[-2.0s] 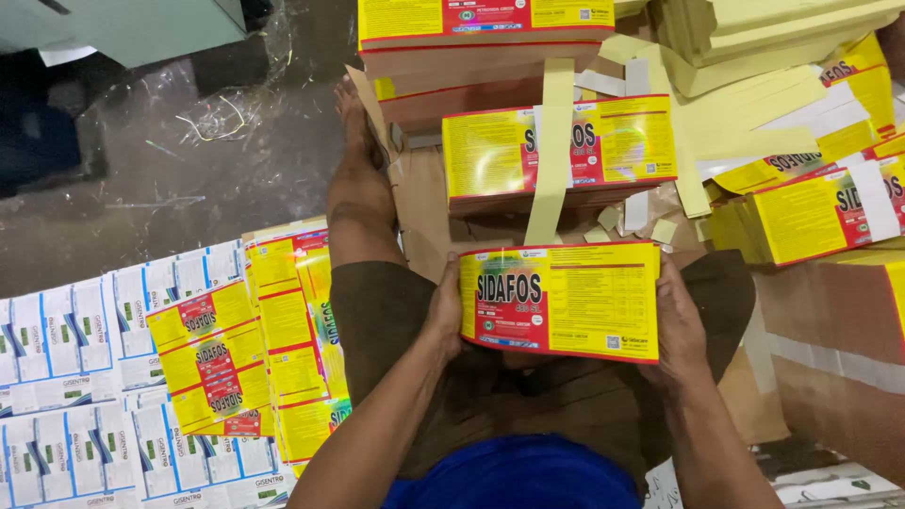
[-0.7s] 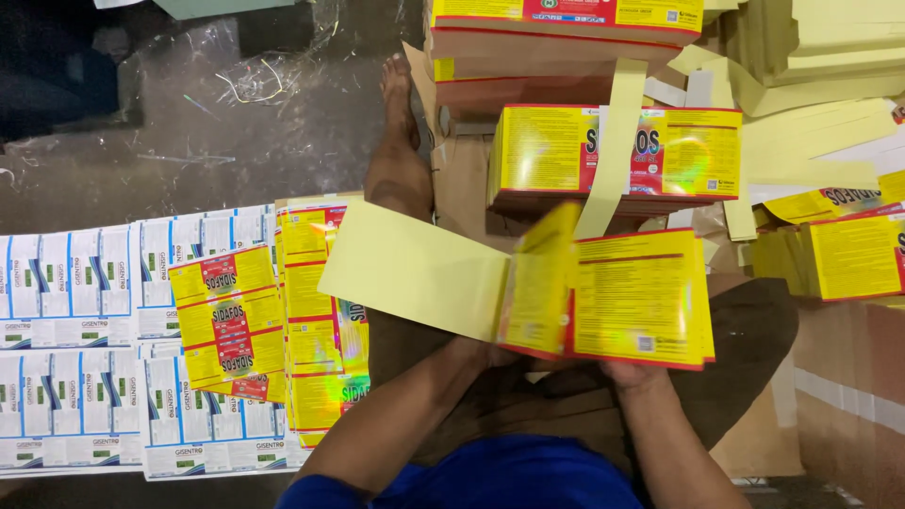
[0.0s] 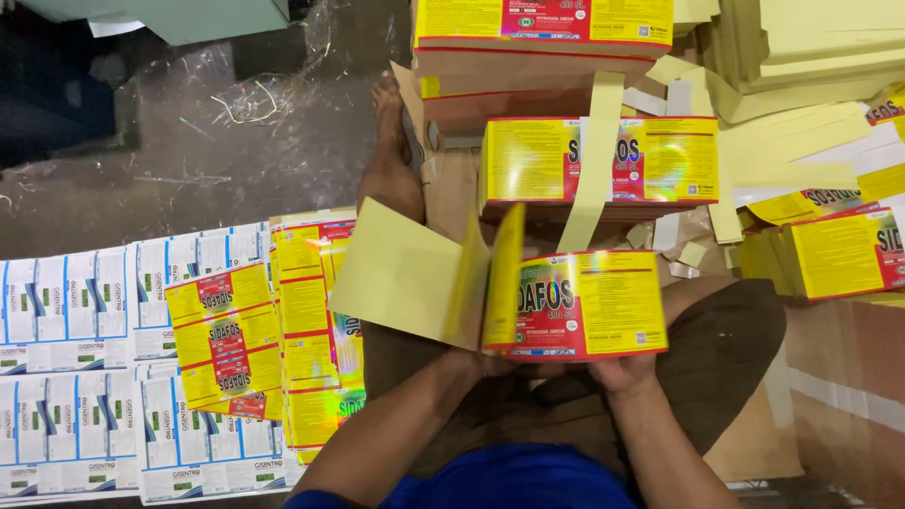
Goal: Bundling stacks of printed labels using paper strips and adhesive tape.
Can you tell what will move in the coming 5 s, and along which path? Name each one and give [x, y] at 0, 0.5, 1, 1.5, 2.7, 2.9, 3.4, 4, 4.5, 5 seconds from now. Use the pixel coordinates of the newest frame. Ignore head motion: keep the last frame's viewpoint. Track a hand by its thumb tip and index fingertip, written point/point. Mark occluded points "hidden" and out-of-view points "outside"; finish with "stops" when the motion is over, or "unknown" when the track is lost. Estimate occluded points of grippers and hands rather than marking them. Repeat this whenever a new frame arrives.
stack of yellow and red SIDAFOS labels: [559, 304] [569, 303] [569, 302] [563, 295] [543, 293] [553, 293] [552, 301] [596, 314] [609, 176] [598, 162]
left hand: [456, 301]/[490, 314] [511, 284]/[550, 299] [516, 287]/[556, 304] [511, 295]/[554, 314] [454, 308]/[483, 312] [495, 288]/[526, 290] [492, 285]/[517, 283] [479, 253]/[489, 269] [497, 148]/[489, 142] [502, 141]/[490, 141]
right hand: [636, 299]/[609, 267] [646, 289]/[601, 265] [636, 292]/[600, 264] [637, 294]/[597, 267] [623, 304]/[591, 281] [636, 296]/[599, 269] [643, 293]/[607, 272] [738, 331]/[688, 287] [724, 176]/[715, 151] [701, 154]/[716, 131]

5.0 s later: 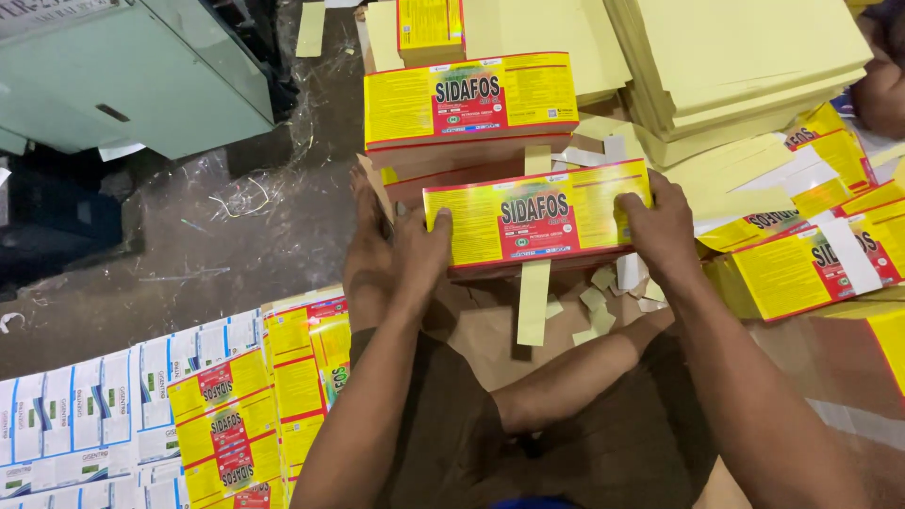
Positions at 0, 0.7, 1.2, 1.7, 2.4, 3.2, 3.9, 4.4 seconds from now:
left hand: [446, 211]/[437, 211] [446, 205]/[456, 219] [424, 230]/[461, 230] [471, 285]/[433, 224] [422, 242]/[410, 238] [402, 195]/[444, 193] [413, 181]/[445, 196] [413, 180]/[458, 191]
right hand: [623, 199]/[634, 177] [634, 187]/[623, 185] [655, 199]/[633, 197] [545, 296]/[540, 290] [646, 277]/[653, 269] [706, 164]/[647, 161] [667, 140]/[613, 177] [679, 139]/[612, 176]

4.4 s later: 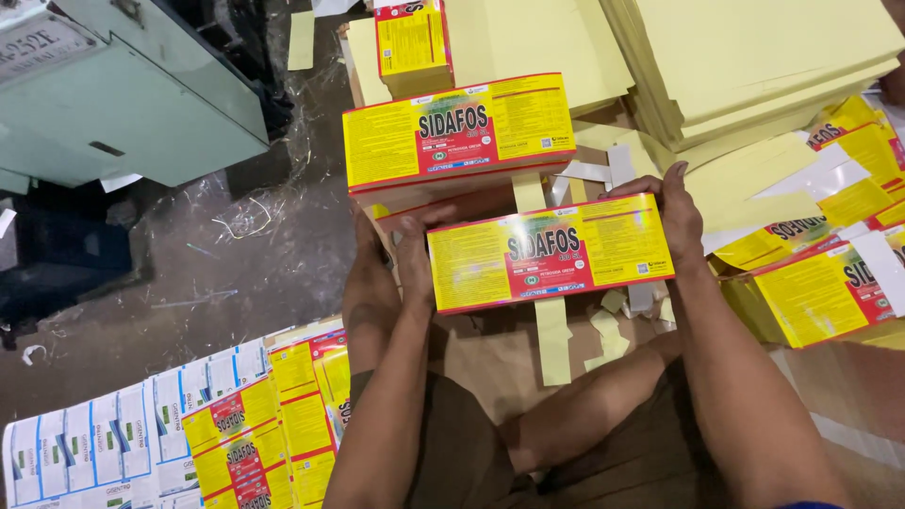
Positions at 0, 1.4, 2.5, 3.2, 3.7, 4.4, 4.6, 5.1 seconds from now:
left hand: [403, 218]/[453, 223] [504, 199]/[495, 206] [532, 196]/[520, 183] [526, 353]/[528, 339] [525, 353]/[521, 341] [523, 347]/[524, 341] [523, 348]/[524, 342] [527, 356]/[528, 347]
right hand: [685, 161]/[615, 199] [550, 321]/[551, 308] [564, 327]/[564, 306] [546, 353]/[548, 332] [542, 349]/[540, 337] stops

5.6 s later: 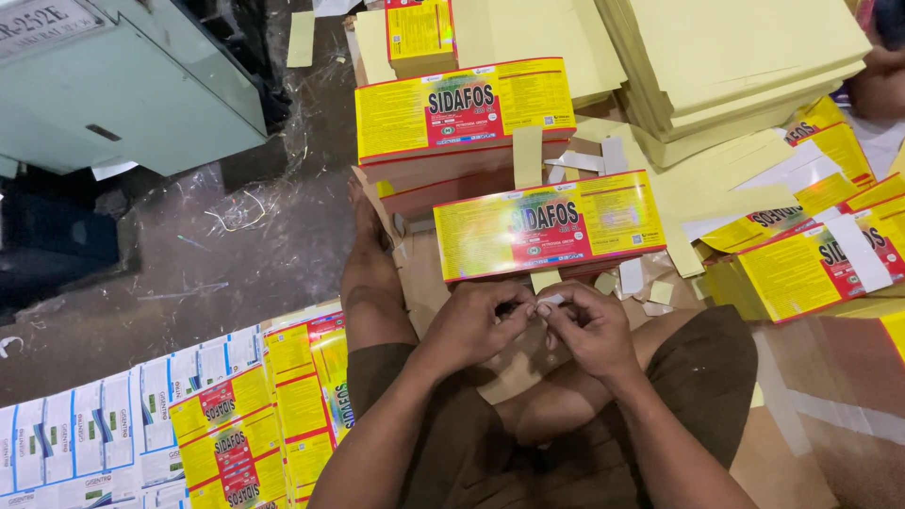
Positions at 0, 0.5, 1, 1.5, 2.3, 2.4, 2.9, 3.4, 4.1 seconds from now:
left hand: [529, 310]/[530, 304] [530, 315]/[530, 312] [533, 318]/[531, 309] [534, 321]/[535, 312] [538, 325]/[532, 311] [534, 310]/[529, 292] [531, 298]/[527, 288] [526, 290]/[523, 283] [535, 314]/[532, 301]
right hand: [545, 310]/[541, 300] [546, 313]/[545, 300] [546, 315]/[543, 303] [548, 315]/[549, 294] [555, 329]/[560, 320] [555, 340]/[559, 328] [572, 319]/[560, 309] [562, 316]/[558, 306] [568, 312]/[569, 287]

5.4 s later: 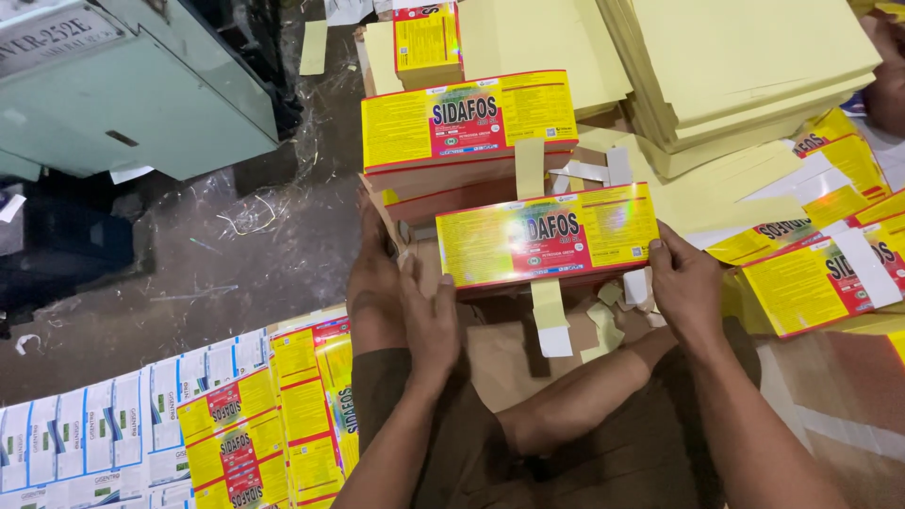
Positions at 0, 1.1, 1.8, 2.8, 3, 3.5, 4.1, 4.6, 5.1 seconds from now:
stack of yellow and red SIDAFOS labels: [547, 238] [563, 236] [567, 237] [535, 237] [543, 236] [541, 229] [545, 226] [538, 232] [540, 231]
yellow and white adhesive paper strip: [547, 304] [547, 304] [548, 300] [539, 289] [541, 302] [531, 213] [532, 218] [530, 227] [532, 229]
left hand: [439, 281]/[424, 258] [528, 289]/[517, 219] [533, 290]/[520, 217] [510, 285]/[502, 218] [514, 289]/[510, 214] [512, 285]/[520, 224] [519, 282]/[526, 233] stops
right hand: [654, 241]/[655, 218] [649, 186]/[658, 166] [528, 166]/[548, 137] [541, 246]/[537, 236] [538, 260]/[546, 254] [542, 256]/[534, 244] [574, 312]/[560, 292] [569, 315]/[563, 309] [559, 281]/[543, 263]

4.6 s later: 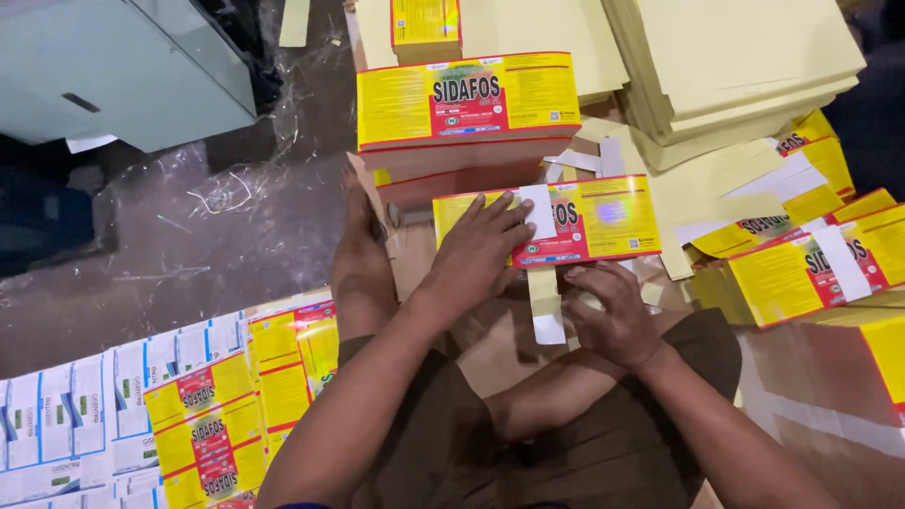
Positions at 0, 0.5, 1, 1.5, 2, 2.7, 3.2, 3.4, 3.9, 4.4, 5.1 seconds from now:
yellow and white adhesive paper strip: [660, 226] [660, 226] [660, 226] [660, 226] [660, 226] [656, 197] [654, 175] [676, 176] [603, 237] [551, 256] [544, 257]
left hand: [512, 274]/[529, 229] [518, 274]/[531, 228] [530, 251]/[534, 226] [528, 236]/[524, 220] [544, 215]/[542, 207] [539, 231]/[540, 203] [491, 304]/[489, 281] [480, 308]/[479, 287] [478, 304]/[478, 285] [556, 263]/[548, 197] [543, 277]/[552, 178]
right hand: [571, 308]/[566, 303] [564, 275]/[551, 256] [556, 245]/[546, 230] [537, 236]/[572, 209] [587, 207]/[589, 198] [662, 239]/[679, 224] [676, 219]/[683, 213] [694, 211]/[701, 213] [620, 269]/[632, 262] [562, 283]/[572, 273] [546, 315]/[558, 298]

